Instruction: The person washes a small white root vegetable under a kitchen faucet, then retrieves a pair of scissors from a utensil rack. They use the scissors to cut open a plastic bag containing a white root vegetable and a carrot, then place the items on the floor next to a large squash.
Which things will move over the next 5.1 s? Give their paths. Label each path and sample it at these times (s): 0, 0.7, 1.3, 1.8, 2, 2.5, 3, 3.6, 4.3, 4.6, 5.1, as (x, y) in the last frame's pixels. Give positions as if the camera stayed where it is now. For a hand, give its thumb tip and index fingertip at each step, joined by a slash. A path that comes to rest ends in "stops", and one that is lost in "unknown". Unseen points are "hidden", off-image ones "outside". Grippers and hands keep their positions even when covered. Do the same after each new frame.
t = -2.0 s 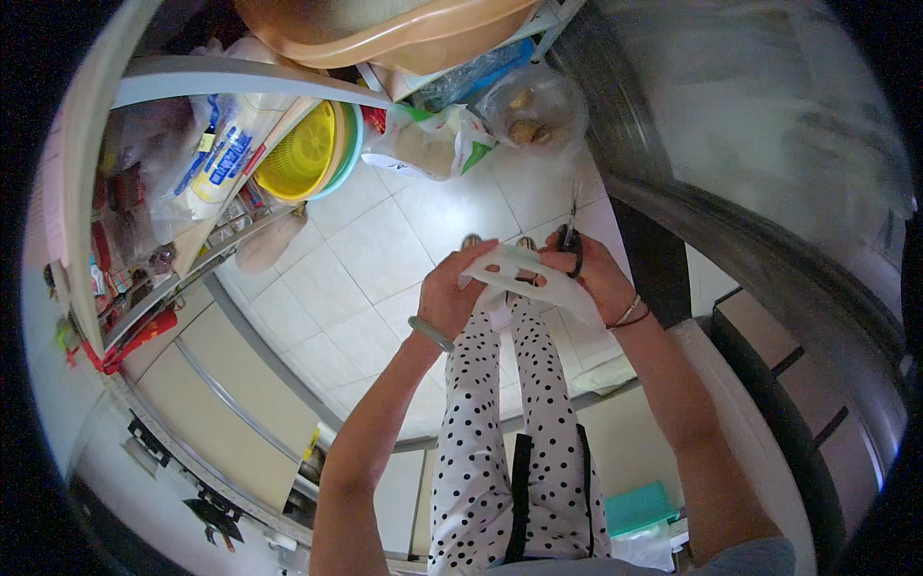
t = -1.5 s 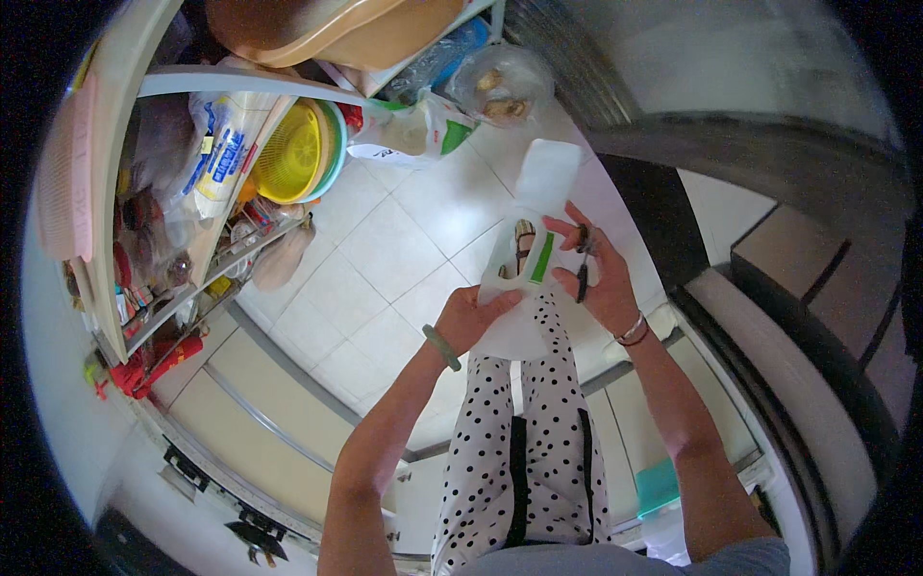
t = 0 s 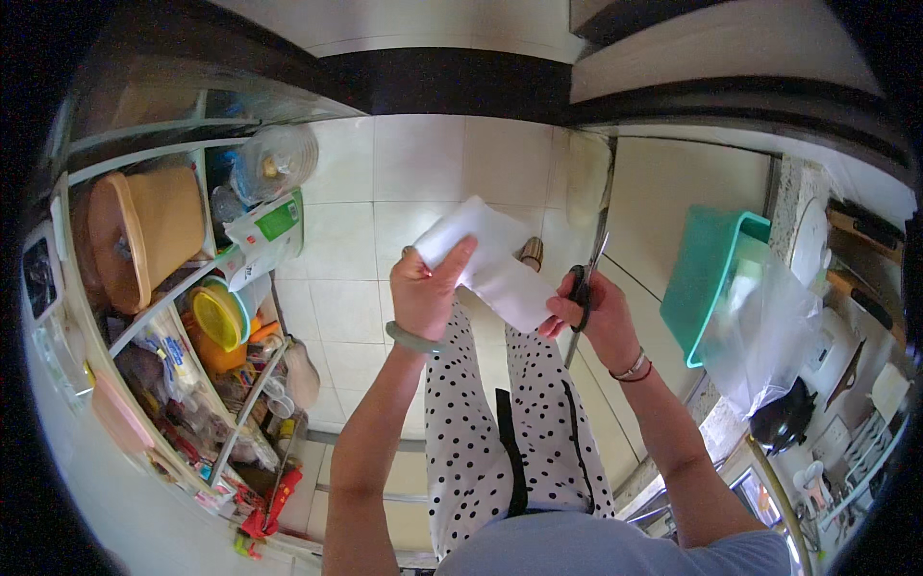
black-handled scissors: (583, 285) (651, 376) (784, 430) (777, 407) (749, 372) (725, 330) (745, 313) (733, 276) (750, 295) (749, 302) (737, 317)
white plastic packaging strip: (487, 262) (606, 345) (769, 425) (787, 379) (785, 354) stops
translucent trash bag: (760, 328) (760, 328) (760, 328) (760, 328) (761, 327) (744, 324) (755, 325) (724, 313) (737, 305) (742, 327) (742, 333)
left hand: (469, 247)/(463, 237) (585, 356)/(583, 331) (753, 427)/(755, 396) (722, 371)/(696, 374) (730, 366)/(711, 376) (732, 371)/(713, 382) (732, 370)/(711, 384) (741, 372)/(713, 382) (743, 271)/(725, 256) (751, 295)/(742, 300) (772, 292)/(761, 291)
right hand: (553, 298)/(563, 291) (618, 380)/(646, 354) (759, 432)/(777, 411) (771, 401)/(783, 398) (750, 379)/(762, 373) (727, 341)/(737, 336) (738, 318)/(751, 314) (730, 282)/(737, 275) (744, 292)/(756, 286) (743, 302)/(754, 290) (732, 327)/(742, 315)

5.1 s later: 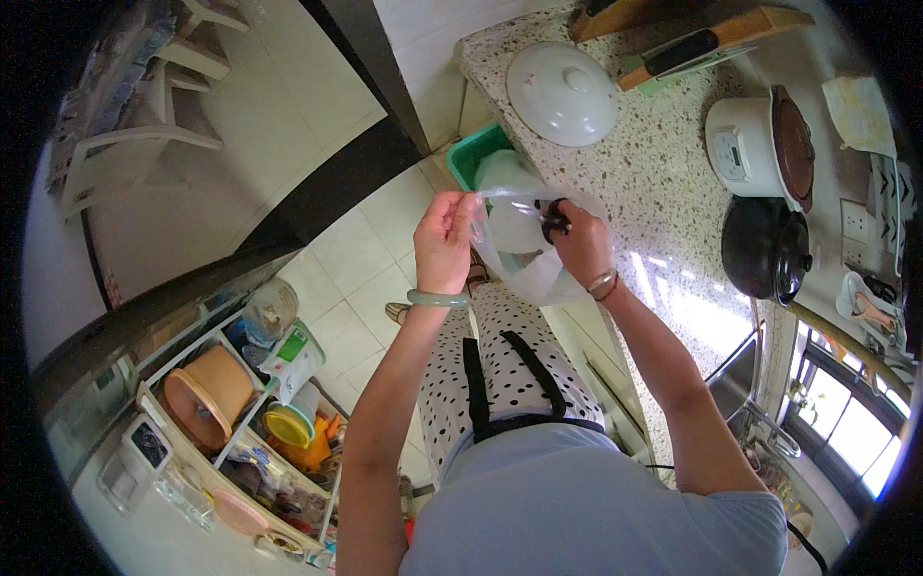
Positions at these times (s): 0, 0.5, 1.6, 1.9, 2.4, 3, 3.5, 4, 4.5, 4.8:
black-handled scissors: (551, 217) (551, 207) (616, 206) (613, 209) (615, 206) (609, 212) (614, 208) (615, 213) (623, 207) (632, 210)
white plastic packaging strip: (516, 226) hidden (502, 201) hidden hidden hidden (537, 245) (531, 243) (527, 241) hidden
translucent trash bag: (534, 235) (538, 224) (537, 225) (521, 232) (529, 225) (514, 223) (528, 221) (523, 221) (519, 228) (528, 320)
left hand: (472, 199)/(476, 203) (510, 250)/(510, 241) (541, 254)/(548, 236) (543, 257)/(547, 234) (535, 248)/(530, 216) (534, 243)/(524, 195) (533, 229)/(537, 199) (558, 236)/(549, 220) (528, 269)/(537, 230) (542, 269)/(545, 257)
right hand: (552, 229)/(556, 211) (549, 214)/(555, 198) (606, 210)/(616, 213) (601, 215)/(606, 212) (605, 208)/(609, 208) (594, 216)/(599, 214) (594, 212)/(603, 212) (596, 219)/(603, 217) (602, 218)/(604, 216) (617, 220)/(620, 217)

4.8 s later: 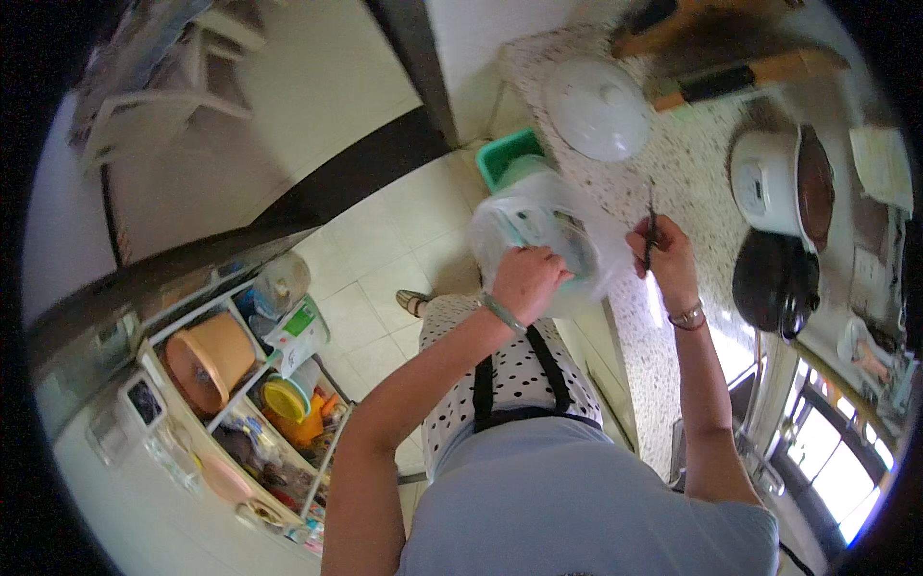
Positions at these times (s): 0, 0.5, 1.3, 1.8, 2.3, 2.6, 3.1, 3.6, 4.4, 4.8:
black-handled scissors: (650, 230) (529, 302) (269, 335) (303, 241) (269, 252) (249, 270) (249, 276) (264, 261) (250, 265) (257, 258)
left hand: (556, 276)/(560, 265) (484, 344)/(506, 351) (284, 350)/(290, 341) (289, 301)/(283, 308) (290, 292)/(284, 295) (280, 302)/(281, 300) (269, 313)/(272, 304) (273, 315)/(276, 304) stops
right hand: (635, 238)/(638, 235) (506, 308)/(512, 311) (275, 351)/(281, 343) (304, 250)/(310, 242) (273, 258)/(273, 256) (252, 275)/(247, 273) (253, 279)/(250, 280) (267, 263)/(265, 264) (255, 267)/(251, 270) (260, 262)/(257, 262)

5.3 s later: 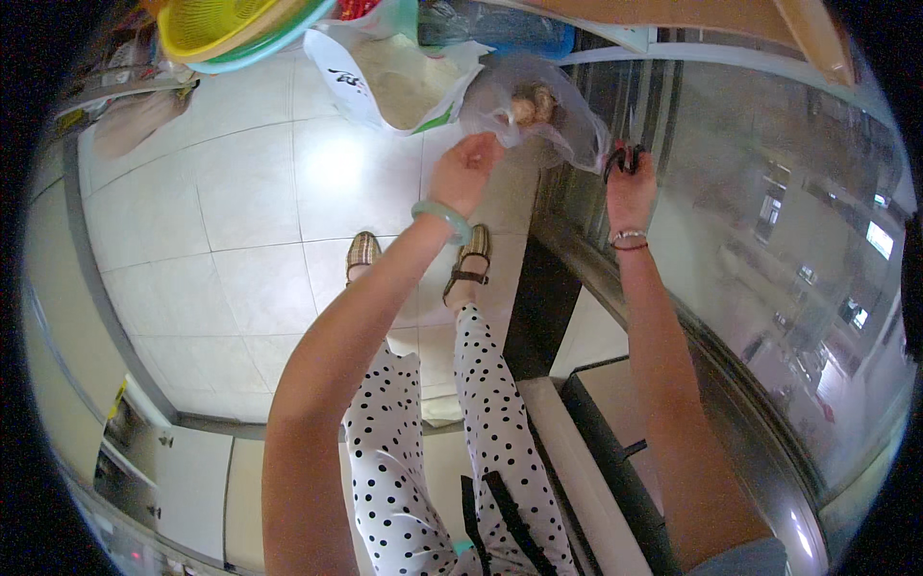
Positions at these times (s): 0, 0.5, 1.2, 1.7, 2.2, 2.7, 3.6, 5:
black-handled scissors: (625, 157) (520, 105) (488, 140) (220, 370) (166, 374) (145, 246) (184, 136) (182, 51)
clear bag of brown root vegetables: (534, 109) (529, 118) (548, 139) (548, 139) (548, 139) hidden hidden hidden
carrot: hidden (195, 46) (195, 46) (195, 46) (195, 46) (195, 46) (195, 46) (198, 23)
small bag with white root vegetable: hidden hidden (161, 68) (161, 68) (161, 68) (161, 68) (161, 68) (175, 48)
left hand: (494, 150)/(495, 140) (407, 150)/(421, 176) (334, 247)/(360, 246) (199, 338)/(237, 339) (135, 345)/(166, 353) (133, 230)/(144, 217) (183, 133)/(192, 150) (188, 50)/(175, 37)
right hand: (612, 154)/(618, 151) (498, 108)/(508, 105) (462, 138)/(463, 149) (196, 375)/(233, 393) (159, 381)/(168, 336) (134, 266)/(144, 259) (174, 55)/(186, 38) (222, 43)/(226, 23)

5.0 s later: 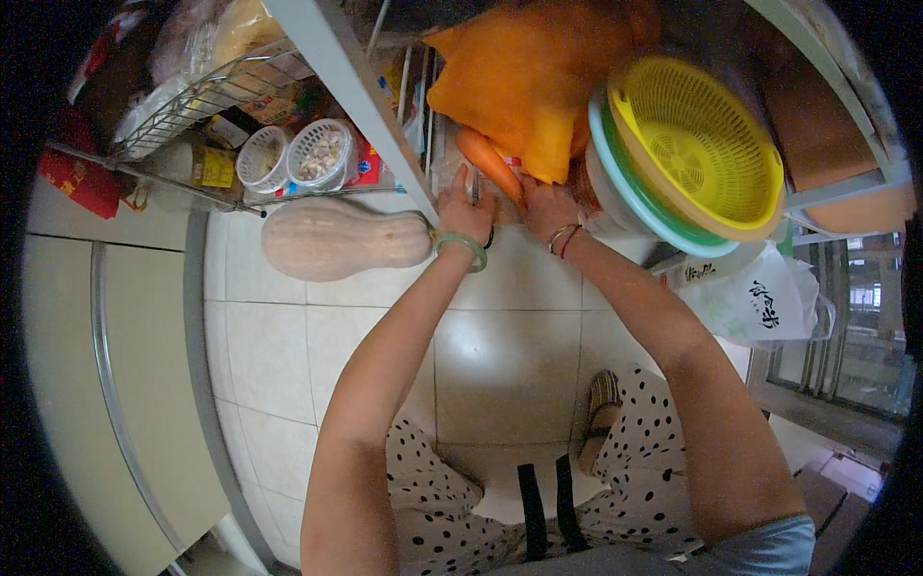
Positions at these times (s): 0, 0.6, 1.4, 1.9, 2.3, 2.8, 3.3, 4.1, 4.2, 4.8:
black-handled scissors: (475, 189) (513, 318) (482, 291) (459, 324) (464, 317) (465, 320) (466, 314) (462, 326) stops
carrot: (490, 163) (496, 167) (489, 252) (469, 297) (475, 292) (475, 294) (476, 292) (477, 299) stops
small bag with white root vegetable: (459, 180) (503, 295) (505, 305) stops
flat clear plastic bag with red label: hidden (483, 194) (483, 194) (492, 188) (491, 186) (488, 190) (490, 188) (499, 185) stops
left hand: (489, 192)/(462, 165) (518, 324)/(522, 302) (500, 278)/(479, 255) (477, 310)/(458, 287) (482, 311)/(465, 283) (484, 312)/(465, 286) (485, 311)/(466, 284) (483, 316)/(467, 290) (480, 320)/(464, 294) (485, 323)/(471, 294)
right hand: (523, 202)/(526, 179) (520, 200)/(525, 190) (499, 305)/(497, 309) (510, 191)/(493, 170) (507, 191)/(508, 187) (525, 200)/(507, 186) (538, 215)/(515, 202) (540, 207)/(512, 188) (542, 213)/(514, 194) (543, 218)/(512, 204)

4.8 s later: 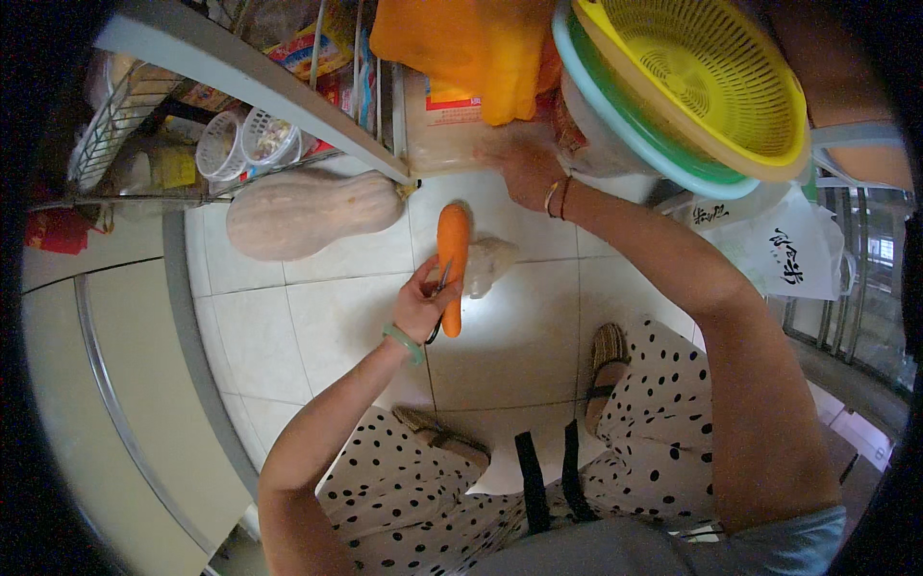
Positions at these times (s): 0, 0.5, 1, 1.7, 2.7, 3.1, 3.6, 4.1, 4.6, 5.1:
flat clear plastic bag with red label: (454, 131) (448, 134) (453, 134) (461, 134) (437, 105) (438, 94) (455, 141) stops
left hand: (459, 286)/(441, 255) (452, 285)/(433, 254) (453, 279)/(437, 250) (455, 295)/(436, 267) (450, 294)/(432, 265) (447, 298)/(431, 266) (448, 304)/(434, 270) (450, 302)/(435, 263) (455, 299)/(438, 262) (442, 298)/(426, 262)
right hand: (510, 161)/(472, 150) (495, 152)/(490, 141) (518, 172)/(513, 149) (425, 175)/(427, 159) (440, 94)/(444, 99) (449, 83)/(455, 85) (477, 212)/(466, 203) (507, 159)/(483, 152) (503, 162)/(472, 150) (482, 165)/(480, 138)

